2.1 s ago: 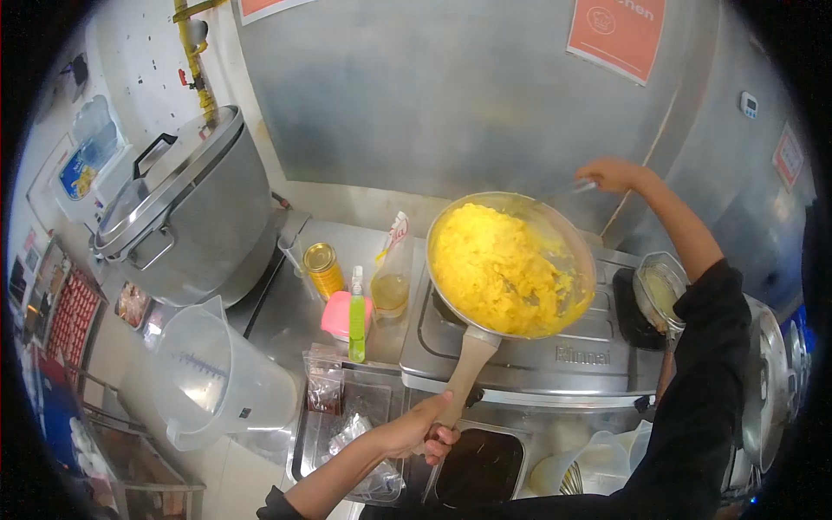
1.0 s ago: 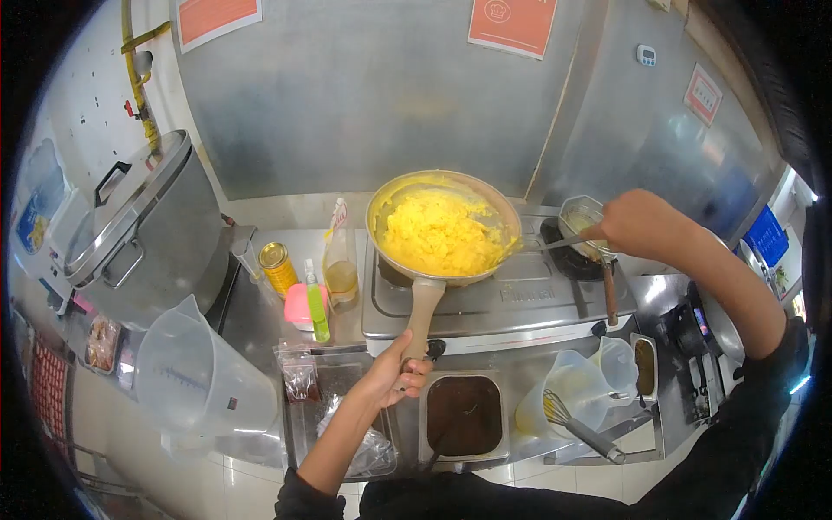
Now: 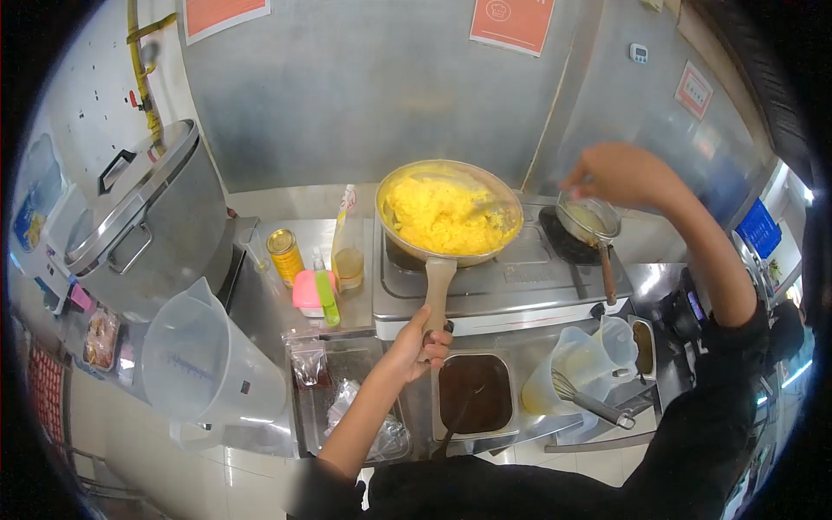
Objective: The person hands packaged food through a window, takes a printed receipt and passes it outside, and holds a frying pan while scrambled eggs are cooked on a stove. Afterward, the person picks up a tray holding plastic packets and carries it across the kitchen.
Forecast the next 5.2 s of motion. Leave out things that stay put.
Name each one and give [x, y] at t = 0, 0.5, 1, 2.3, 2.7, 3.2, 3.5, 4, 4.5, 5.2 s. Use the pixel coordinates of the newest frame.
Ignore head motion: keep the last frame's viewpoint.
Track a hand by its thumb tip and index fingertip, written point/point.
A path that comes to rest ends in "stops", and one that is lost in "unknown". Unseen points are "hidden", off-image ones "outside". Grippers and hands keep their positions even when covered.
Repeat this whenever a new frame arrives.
slotted metal spatula: [517, 203] [439, 230] [504, 239] [475, 184] [449, 231] [452, 180] [459, 238] [502, 167] [515, 198] [515, 237]
right hand: [581, 193]/[564, 188] [478, 230]/[479, 229] [590, 226]/[578, 222] [526, 168]/[522, 173] [507, 229]/[495, 225] [497, 178]/[493, 177] [513, 230]/[504, 227] [545, 153]/[547, 159] [548, 193]/[548, 195] [578, 270]/[560, 248]

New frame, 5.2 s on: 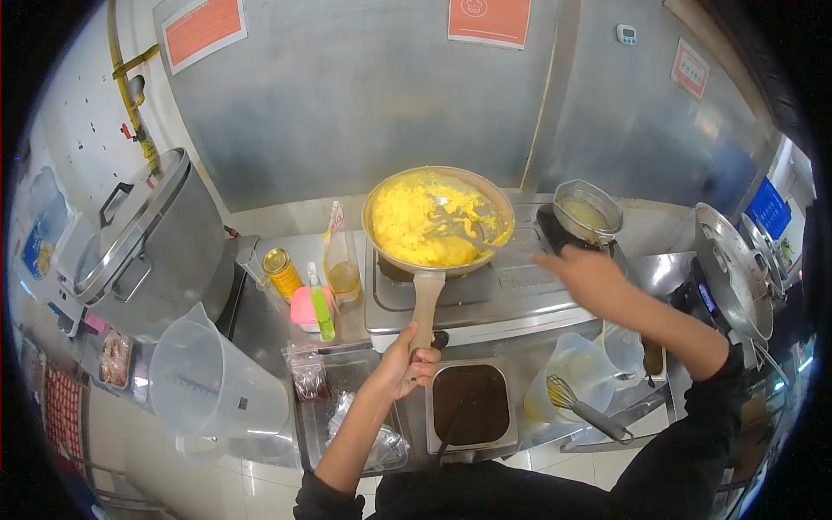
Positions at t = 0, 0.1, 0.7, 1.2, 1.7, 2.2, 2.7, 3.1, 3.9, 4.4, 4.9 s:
beige frying pan with scrambled eggs: [438, 224] [439, 225] [434, 228] [428, 214] [434, 212] [434, 223] [418, 230] [414, 227] [426, 229] [430, 229] [434, 217]
slotted metal spatula: [494, 247] [505, 243] [507, 195] [478, 182] [441, 178] [494, 260] [419, 243] [472, 200] [411, 253] [502, 184] [476, 192]
right hand: [564, 278]/[543, 256] [570, 275]/[556, 254] [538, 177]/[543, 175] [506, 175]/[506, 173] [483, 162]/[486, 153] [591, 278]/[556, 262] [480, 252]/[460, 243] [565, 190]/[531, 183] [447, 269]/[447, 267] [549, 155]/[558, 156] [504, 193]/[504, 187]

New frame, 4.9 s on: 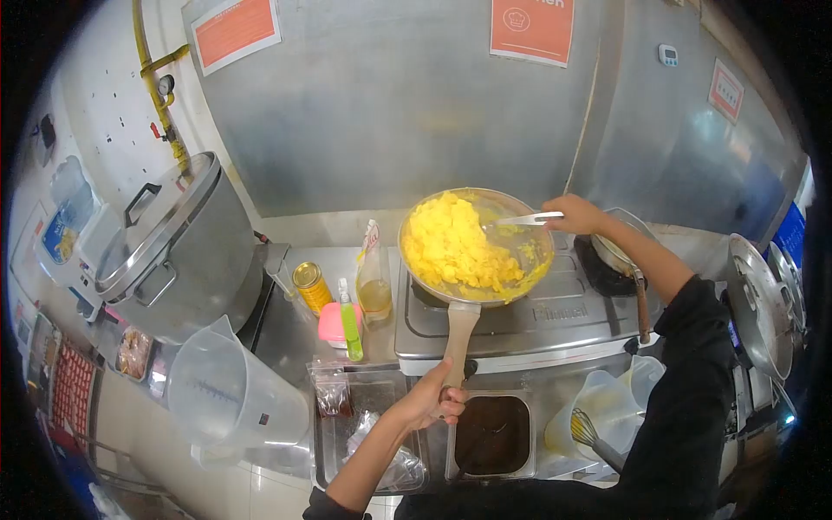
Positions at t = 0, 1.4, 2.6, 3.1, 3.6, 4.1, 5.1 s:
slotted metal spatula: [517, 221] [498, 216] [526, 251] [535, 213] [485, 202] [563, 211] [454, 242]
right hand: [546, 224]/[546, 217] [536, 211]/[533, 205] [561, 253]/[558, 252] [582, 214]/[562, 207] [541, 189]/[511, 197] [594, 185]/[585, 184] [496, 254]/[493, 249]

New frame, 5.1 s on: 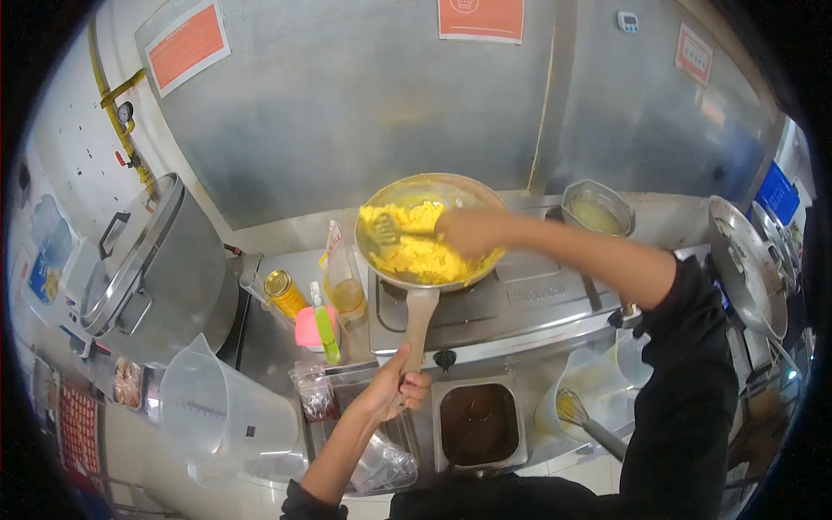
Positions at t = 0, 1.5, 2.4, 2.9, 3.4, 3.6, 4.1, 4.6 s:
slotted metal spatula: [412, 234] [503, 242] [512, 258] [504, 270] [504, 270] hidden hidden hidden
metal tray with clear plastic packets: [358, 428] [358, 428] [358, 428] [363, 424] [399, 485] [399, 510] [247, 503] [189, 421]
left hand: [408, 344]/[422, 362] [450, 364]/[441, 359] [347, 433]/[350, 426] [325, 488]/[313, 480] outside outside outside [152, 450]/[158, 446]
right hand: [456, 241]/[453, 236] [565, 262]/[561, 252] [562, 270]/[559, 278] [582, 485]/[578, 466] outside/[437, 518] outside outside [176, 442]/[186, 442]

